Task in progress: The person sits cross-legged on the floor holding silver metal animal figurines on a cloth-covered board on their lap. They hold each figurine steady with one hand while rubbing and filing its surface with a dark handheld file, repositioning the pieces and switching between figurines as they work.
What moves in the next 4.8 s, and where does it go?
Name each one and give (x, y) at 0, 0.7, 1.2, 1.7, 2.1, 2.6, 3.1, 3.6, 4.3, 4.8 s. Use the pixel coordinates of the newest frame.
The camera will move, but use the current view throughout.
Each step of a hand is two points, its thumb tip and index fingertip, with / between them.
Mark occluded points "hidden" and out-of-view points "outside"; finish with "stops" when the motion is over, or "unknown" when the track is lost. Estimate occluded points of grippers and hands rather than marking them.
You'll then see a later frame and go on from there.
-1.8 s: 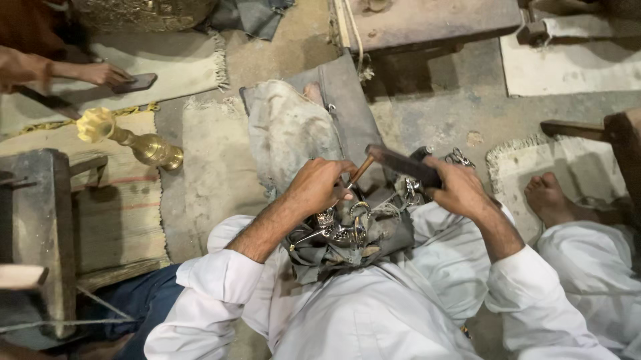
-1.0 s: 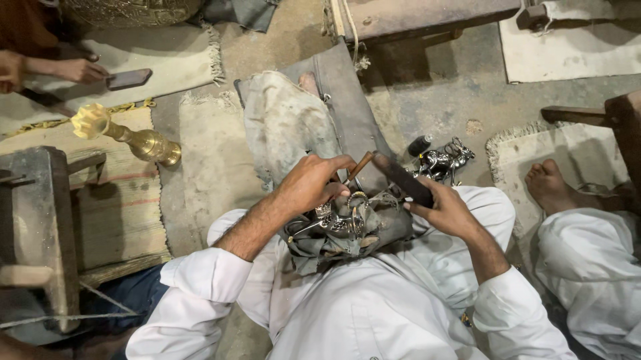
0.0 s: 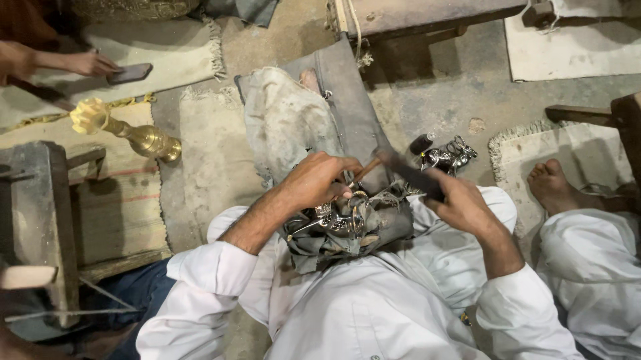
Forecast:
dark wooden striking stick: (421, 180) (426, 169) (422, 171) (435, 164) (430, 171) (431, 167) (441, 161) (414, 198) (425, 194) (428, 196)
small copper-brown chisel: (363, 173) (362, 169) (362, 171) (364, 172) (365, 172) (358, 167) (363, 171) (363, 181) (366, 184) (368, 186)
left hand: (351, 195)/(359, 171) (350, 191)/(357, 168) (351, 193)/(356, 171) (351, 197)/(358, 172) (351, 198)/(357, 175) (351, 190)/(356, 165) (351, 196)/(359, 169) (349, 204)/(357, 179) (350, 202)/(358, 182) (351, 207)/(361, 184)
right hand: (425, 203)/(424, 175) (416, 189)/(424, 170) (425, 191)/(425, 170) (423, 185)/(438, 162) (428, 189)/(438, 171) (428, 188)/(435, 166) (429, 183)/(435, 158) (408, 218)/(412, 199) (427, 211)/(431, 183) (431, 215)/(435, 191)

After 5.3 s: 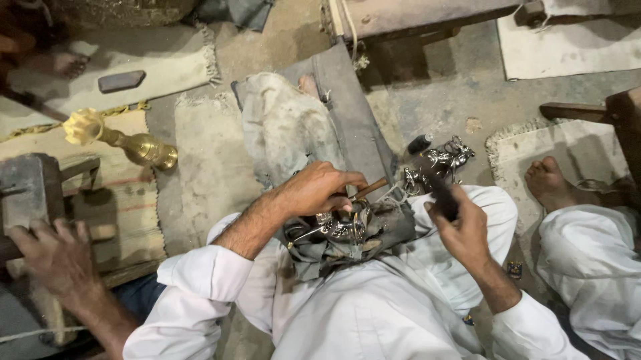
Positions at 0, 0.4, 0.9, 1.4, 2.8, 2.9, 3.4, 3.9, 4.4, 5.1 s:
dark wooden striking stick: (441, 195) (430, 198) (433, 197) (433, 209) (378, 146) (383, 141) (399, 118) (405, 123) (408, 122) (410, 126)
small copper-brown chisel: (369, 189) (368, 189) (368, 186) (360, 172) (308, 185) (310, 187) (314, 184) (318, 185) (320, 182) (322, 181)
left hand: (352, 213)/(363, 188) (354, 211)/(365, 186) (352, 208)/(363, 183) (352, 197)/(356, 171) (323, 197)/(306, 186) (321, 196)/(306, 189) (329, 194)/(311, 189) (328, 195)/(313, 191) (330, 196)/(314, 184) (332, 194)/(318, 180)
right hand: (429, 205)/(438, 192) (432, 214)/(438, 195) (434, 213)/(437, 188) (439, 224)/(432, 196) (378, 156)/(369, 129) (385, 148)/(361, 130) (391, 120)/(372, 112) (404, 131)/(383, 117) (410, 132)/(388, 115) (417, 137)/(396, 118)

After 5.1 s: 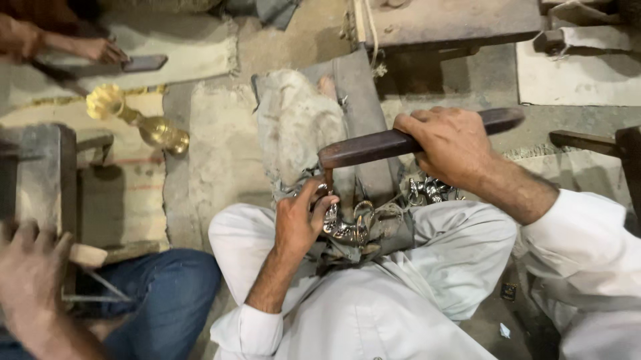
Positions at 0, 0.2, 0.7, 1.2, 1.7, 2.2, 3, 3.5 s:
dark wooden striking stick: (421, 137) (424, 139) (425, 140) (416, 162) (428, 155) (432, 138) (436, 160) (438, 163)
small copper-brown chisel: (329, 181) (330, 180) (333, 182) (326, 175) (339, 180) (343, 179) (347, 184) (349, 184)
left hand: (337, 195)/(324, 179) (335, 197)/(324, 177) (338, 197)/(329, 176) (331, 195)/(327, 172) (340, 201)/(337, 177) (341, 199)/(341, 176) (339, 199)/(344, 176) (341, 201)/(347, 180)
right hand: (425, 149)/(408, 127) (429, 153)/(411, 132) (427, 154)/(413, 130) (413, 178)/(415, 160) (434, 162)/(422, 144) (427, 155)/(434, 140) (439, 171)/(427, 149) (445, 171)/(433, 151)

